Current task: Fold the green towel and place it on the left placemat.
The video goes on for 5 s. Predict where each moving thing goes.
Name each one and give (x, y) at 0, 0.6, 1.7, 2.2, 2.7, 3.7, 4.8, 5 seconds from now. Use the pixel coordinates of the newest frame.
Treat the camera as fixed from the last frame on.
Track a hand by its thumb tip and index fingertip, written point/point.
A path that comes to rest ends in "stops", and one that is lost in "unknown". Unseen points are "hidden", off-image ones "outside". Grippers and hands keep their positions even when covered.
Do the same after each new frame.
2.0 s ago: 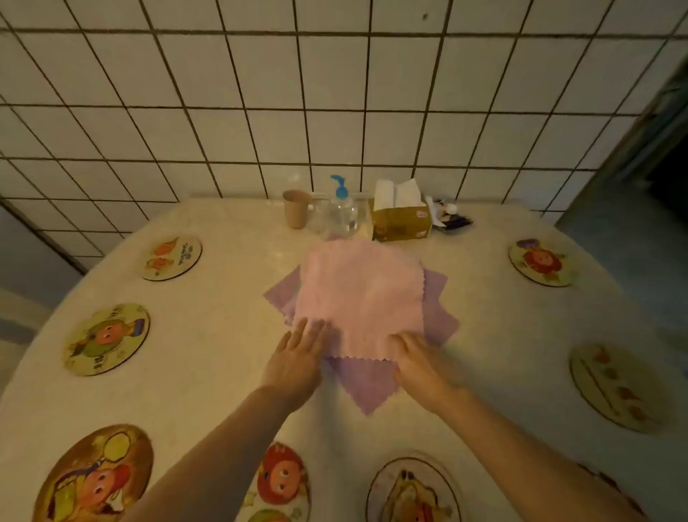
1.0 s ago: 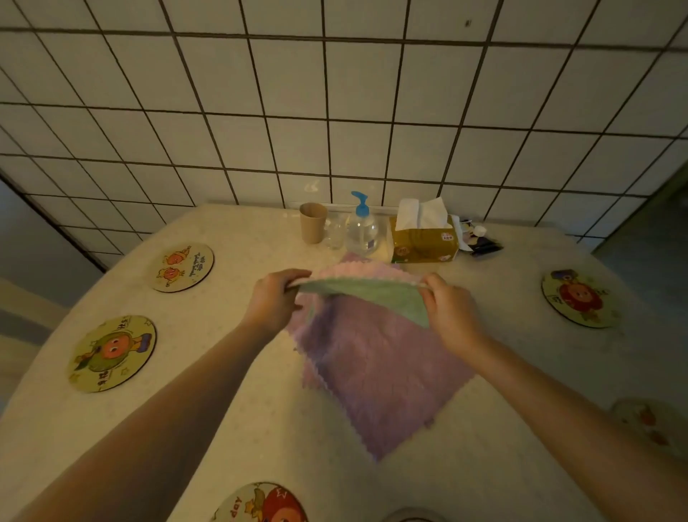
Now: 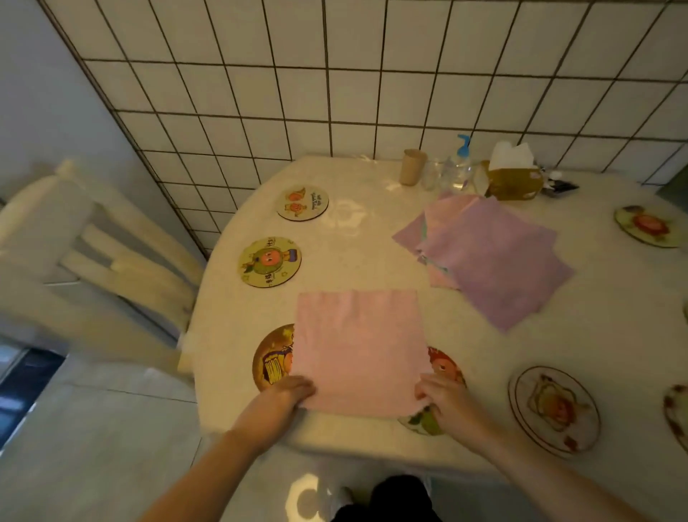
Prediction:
green and pink towel: (360, 352) (362, 321) (363, 312) (364, 313) (362, 316) (363, 321) (341, 357) (332, 333)
left hand: (301, 406)/(318, 390) (305, 328)/(297, 338) (301, 296)/(303, 304) (304, 293)/(295, 295) (355, 371)/(355, 342) (280, 351)/(298, 329) (334, 390)/(337, 392) (312, 341)/(322, 362)
right hand: (436, 405)/(417, 402) (397, 363)/(398, 365) (414, 296)/(414, 304) (417, 289)/(422, 292) (428, 379)/(391, 338) (431, 383)/(403, 360) (402, 382)/(362, 374) (364, 349)/(356, 335)

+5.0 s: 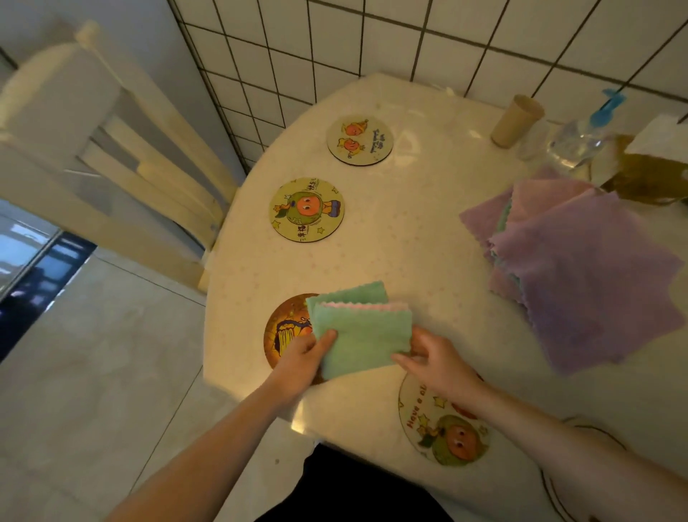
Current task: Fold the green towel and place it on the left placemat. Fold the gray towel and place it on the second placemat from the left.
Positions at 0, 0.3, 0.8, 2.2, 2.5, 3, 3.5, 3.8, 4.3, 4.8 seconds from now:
green and pink towel: (360, 333) (353, 329) (352, 327) (351, 294) (354, 205) (362, 138) (359, 143) (356, 138) stops
gray and purple towel: (588, 278) (588, 278) (588, 278) (588, 278) (588, 278) (588, 278) (588, 278) (588, 278) (565, 279) (557, 273)
left hand: (335, 330)/(340, 354) (328, 318)/(336, 327) (316, 302)/(307, 294) (339, 264)/(349, 257) (337, 172)/(339, 179) (334, 117)/(333, 115) (329, 119)/(325, 110) (381, 155)/(383, 145) (509, 276)/(520, 271) (532, 304)/(541, 297)
right hand: (392, 357)/(387, 338) (377, 313)/(379, 313) (381, 304)/(389, 311) (379, 272)/(381, 243) (388, 184)/(388, 176) (388, 131)/(392, 125) (404, 165)/(406, 161) (441, 207)/(440, 202) (536, 337)/(564, 328) (566, 343)/(575, 344)

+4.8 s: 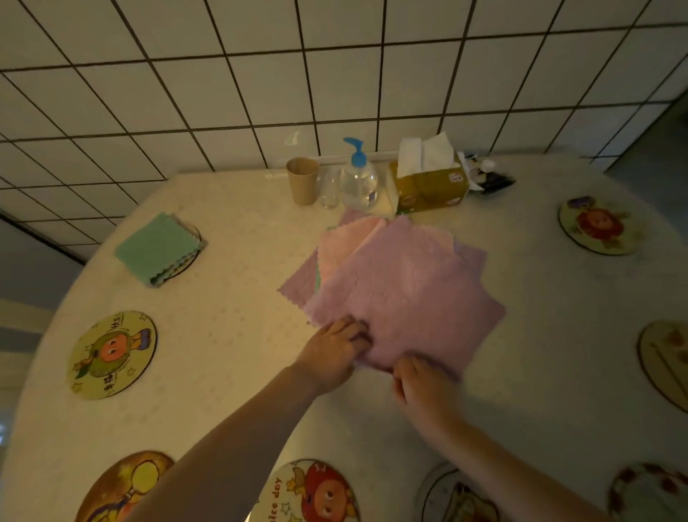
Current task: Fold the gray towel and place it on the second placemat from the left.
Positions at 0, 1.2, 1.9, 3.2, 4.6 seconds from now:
gray and purple towel: (409, 296) (240, 248) (257, 426) (266, 408) (267, 368)
left hand: (354, 365)/(367, 349) (70, 274)/(74, 258) outside (142, 412)/(135, 414) (170, 453)/(176, 409)
right hand: (397, 393)/(403, 392) (269, 234)/(258, 227) outside (288, 358)/(290, 353) (315, 449)/(275, 420)

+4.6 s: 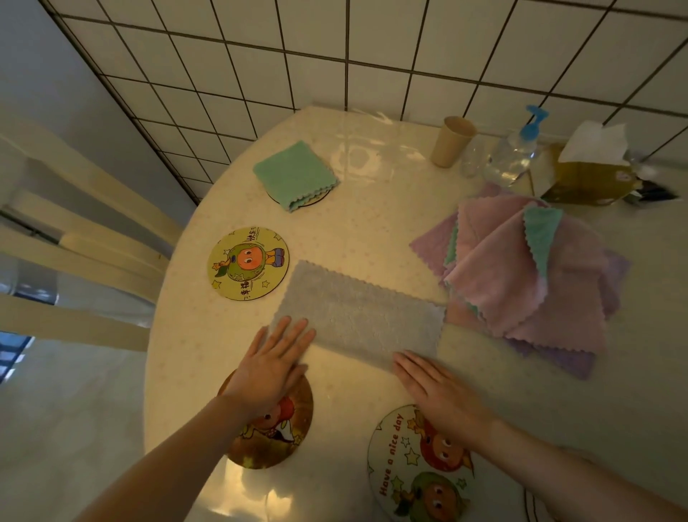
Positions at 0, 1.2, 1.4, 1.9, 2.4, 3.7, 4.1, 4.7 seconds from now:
gray and purple towel: (360, 315) (356, 402) (355, 399) (338, 353) (342, 354) (320, 318) (245, 258) (244, 259)
left hand: (305, 365)/(310, 328) (326, 467)/(350, 429) (338, 452)/(354, 419) (311, 362)/(318, 371) (314, 370)/(298, 340) (282, 318)/(285, 317) (210, 260)/(210, 264) (240, 283)/(238, 257)
right hand: (439, 400)/(401, 364) (423, 435)/(381, 418) (429, 430)/(384, 415) (369, 343)/(376, 356) (372, 351)/(380, 357) (320, 294)/(325, 291) (268, 244)/(272, 249) (274, 264)/(278, 271)

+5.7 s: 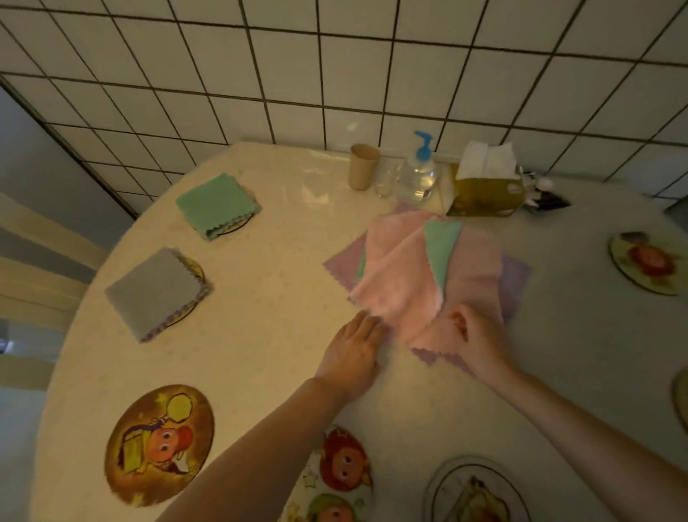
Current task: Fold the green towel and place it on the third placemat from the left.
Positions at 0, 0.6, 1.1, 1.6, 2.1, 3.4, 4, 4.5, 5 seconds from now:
green and pink towel: (403, 274) (402, 267) (394, 276) (279, 241) (260, 391) (271, 380) (272, 378) (270, 374) (282, 346)
left hand: (372, 362)/(386, 325) (433, 350)/(428, 308) (364, 293)/(361, 261) (189, 205)/(212, 205) (184, 482)/(210, 463) (191, 355)/(185, 369) (197, 352)/(192, 349) (196, 337)/(195, 338) (206, 297)/(206, 288)
right hand: (452, 330)/(452, 328) (439, 268)/(428, 253) (421, 245)/(426, 246) (333, 188)/(331, 184) (336, 479)/(316, 468) (338, 340)/(339, 339) (327, 334)/(331, 331) (324, 332)/(328, 326) (344, 322)/(347, 323)

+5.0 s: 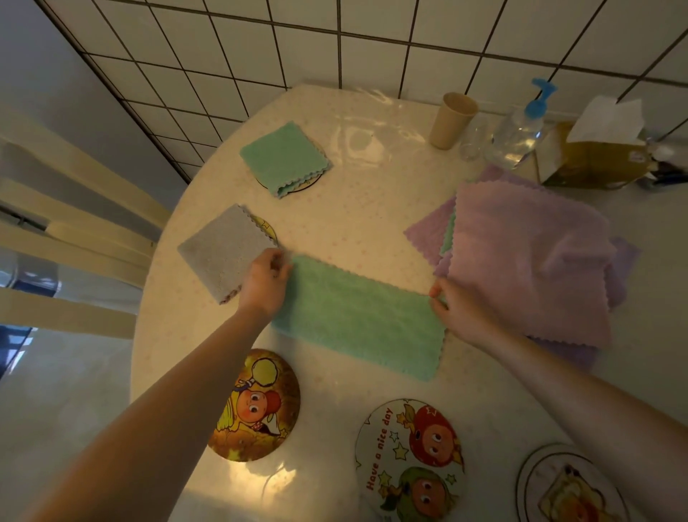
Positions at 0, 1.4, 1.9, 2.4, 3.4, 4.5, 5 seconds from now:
green and pink towel: (360, 316) (376, 357) (384, 414) (372, 370) (374, 363) (371, 363) (275, 400)
left hand: (287, 262)/(284, 252) (377, 418)/(392, 371) (364, 501)/(375, 445) (339, 356)/(354, 381) (364, 387)/(336, 345) (344, 364)/(312, 344) (235, 394)/(246, 383)
right hand: (433, 298)/(435, 299) (416, 441)/(398, 429) (456, 454)/(405, 427) (420, 351)/(405, 365) (389, 325)/(395, 316) (387, 365)/(407, 351) (310, 384)/(326, 369)

